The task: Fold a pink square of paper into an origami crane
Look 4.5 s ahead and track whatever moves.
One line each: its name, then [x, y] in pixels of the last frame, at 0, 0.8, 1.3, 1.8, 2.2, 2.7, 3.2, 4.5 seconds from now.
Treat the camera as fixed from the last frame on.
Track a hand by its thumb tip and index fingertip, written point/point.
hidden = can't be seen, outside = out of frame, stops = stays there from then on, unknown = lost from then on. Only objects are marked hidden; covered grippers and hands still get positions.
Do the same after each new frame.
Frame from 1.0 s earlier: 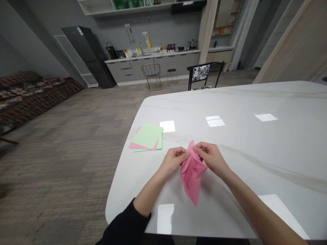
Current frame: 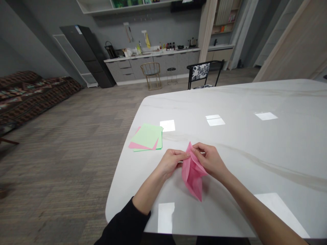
pink folded origami paper: [193, 172] [193, 177] [193, 173] [194, 175] [193, 176] [195, 180] [196, 179] [195, 182]

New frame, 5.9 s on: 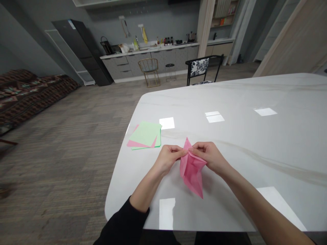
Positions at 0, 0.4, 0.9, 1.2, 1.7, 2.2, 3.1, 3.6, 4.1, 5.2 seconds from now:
pink folded origami paper: [192, 169] [194, 174] [194, 177] [192, 168] [189, 171] [188, 173] [190, 174] [193, 177] [193, 173] [193, 159]
left hand: [189, 151]/[188, 154] [192, 155]/[192, 158] [194, 157]/[194, 161] [190, 150]/[191, 154] [189, 150]/[188, 155] [188, 152]/[187, 156] [189, 152]/[185, 161] [192, 154]/[189, 163] [194, 160]/[188, 166] [184, 153]/[191, 148]
right hand: [190, 149]/[192, 156] [187, 151]/[191, 154] [193, 145]/[194, 149] [190, 149]/[192, 153] [188, 152]/[194, 158] [188, 153]/[194, 159] [188, 155]/[196, 160] [188, 150]/[191, 155] [191, 147]/[194, 152] [197, 139]/[199, 146]

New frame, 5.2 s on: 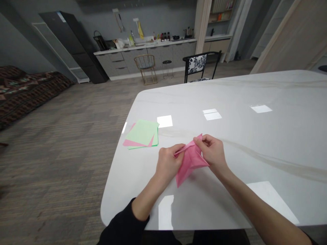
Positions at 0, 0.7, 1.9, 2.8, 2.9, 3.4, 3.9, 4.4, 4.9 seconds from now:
pink folded origami paper: [191, 158] [191, 168] [189, 163] [188, 166] [188, 166] [187, 168] [185, 176] [186, 176] [183, 166]
left hand: [182, 152]/[189, 147] [190, 152]/[189, 154] [185, 148]/[183, 155] [185, 149]/[183, 159] [185, 149]/[183, 159] [187, 149]/[188, 154] [191, 152]/[189, 160] [192, 156]/[188, 164] [185, 147]/[185, 153]
right hand: [194, 138]/[197, 145] [190, 144]/[193, 150] [189, 146]/[192, 154] [188, 152]/[195, 159] [188, 152]/[195, 159] [187, 153]/[192, 159] [188, 152]/[191, 154] [190, 143]/[196, 153] [190, 145]/[190, 150]

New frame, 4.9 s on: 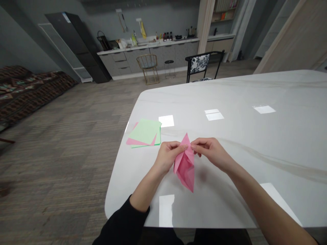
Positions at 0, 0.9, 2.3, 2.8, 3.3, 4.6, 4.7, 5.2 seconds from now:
pink folded origami paper: [185, 164] [189, 149] [185, 148] [188, 148] [186, 141] [196, 136] [198, 138] [188, 142]
left hand: [188, 145]/[188, 152] [181, 140]/[186, 136] [182, 141]/[184, 143] [180, 139]/[184, 141] [181, 139]/[182, 133] [187, 148]/[185, 137] [192, 153]/[187, 138] [183, 140]/[187, 138]
right hand: [193, 144]/[193, 149] [198, 137]/[203, 142] [193, 144]/[195, 145] [203, 137]/[196, 141] [192, 145]/[189, 136] [195, 141]/[196, 139] [194, 143]/[194, 140] [195, 140]/[197, 132]

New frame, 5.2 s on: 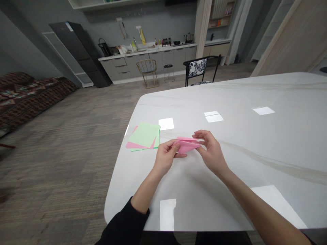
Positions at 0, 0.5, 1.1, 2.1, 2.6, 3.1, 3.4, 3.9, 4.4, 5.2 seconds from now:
pink folded origami paper: [186, 145] [186, 147] [184, 148] [186, 170] [177, 176] [183, 169] [181, 173] [185, 168] [188, 165] [191, 162]
left hand: [181, 143]/[185, 141] [181, 143]/[186, 143] [176, 141]/[178, 140] [191, 155]/[188, 154] [187, 161]/[183, 164] [188, 154]/[186, 154] [189, 156]/[185, 155] [187, 151]/[185, 150] [191, 155]/[188, 152] [192, 155]/[186, 155]
right hand: [193, 143]/[195, 135] [193, 143]/[193, 145] [192, 143]/[197, 145] [191, 151]/[190, 152] [192, 158]/[192, 161] [188, 152]/[189, 154] [189, 151]/[190, 155] [188, 151]/[188, 154] [190, 150]/[190, 154] [187, 151]/[192, 157]

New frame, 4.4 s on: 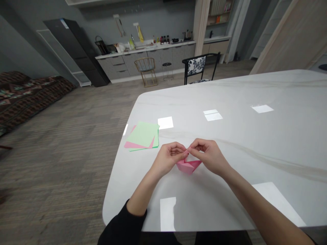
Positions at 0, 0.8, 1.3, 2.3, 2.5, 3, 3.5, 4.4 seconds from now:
pink folded origami paper: [188, 165] [190, 162] [190, 164] [187, 167] [188, 165] [189, 159] [189, 164] [193, 158]
left hand: [190, 154]/[187, 152] [191, 155]/[185, 154] [190, 156]/[186, 154] [188, 152]/[189, 155] [188, 152]/[187, 155] [187, 150]/[186, 152] [188, 152]/[187, 154] [188, 151]/[196, 153]
right hand: [189, 150]/[190, 153] [187, 150]/[191, 157] [187, 151]/[190, 155] [189, 149]/[189, 152] [191, 145]/[192, 151] [189, 154]/[188, 160] [188, 156]/[188, 165] [190, 149]/[190, 153]

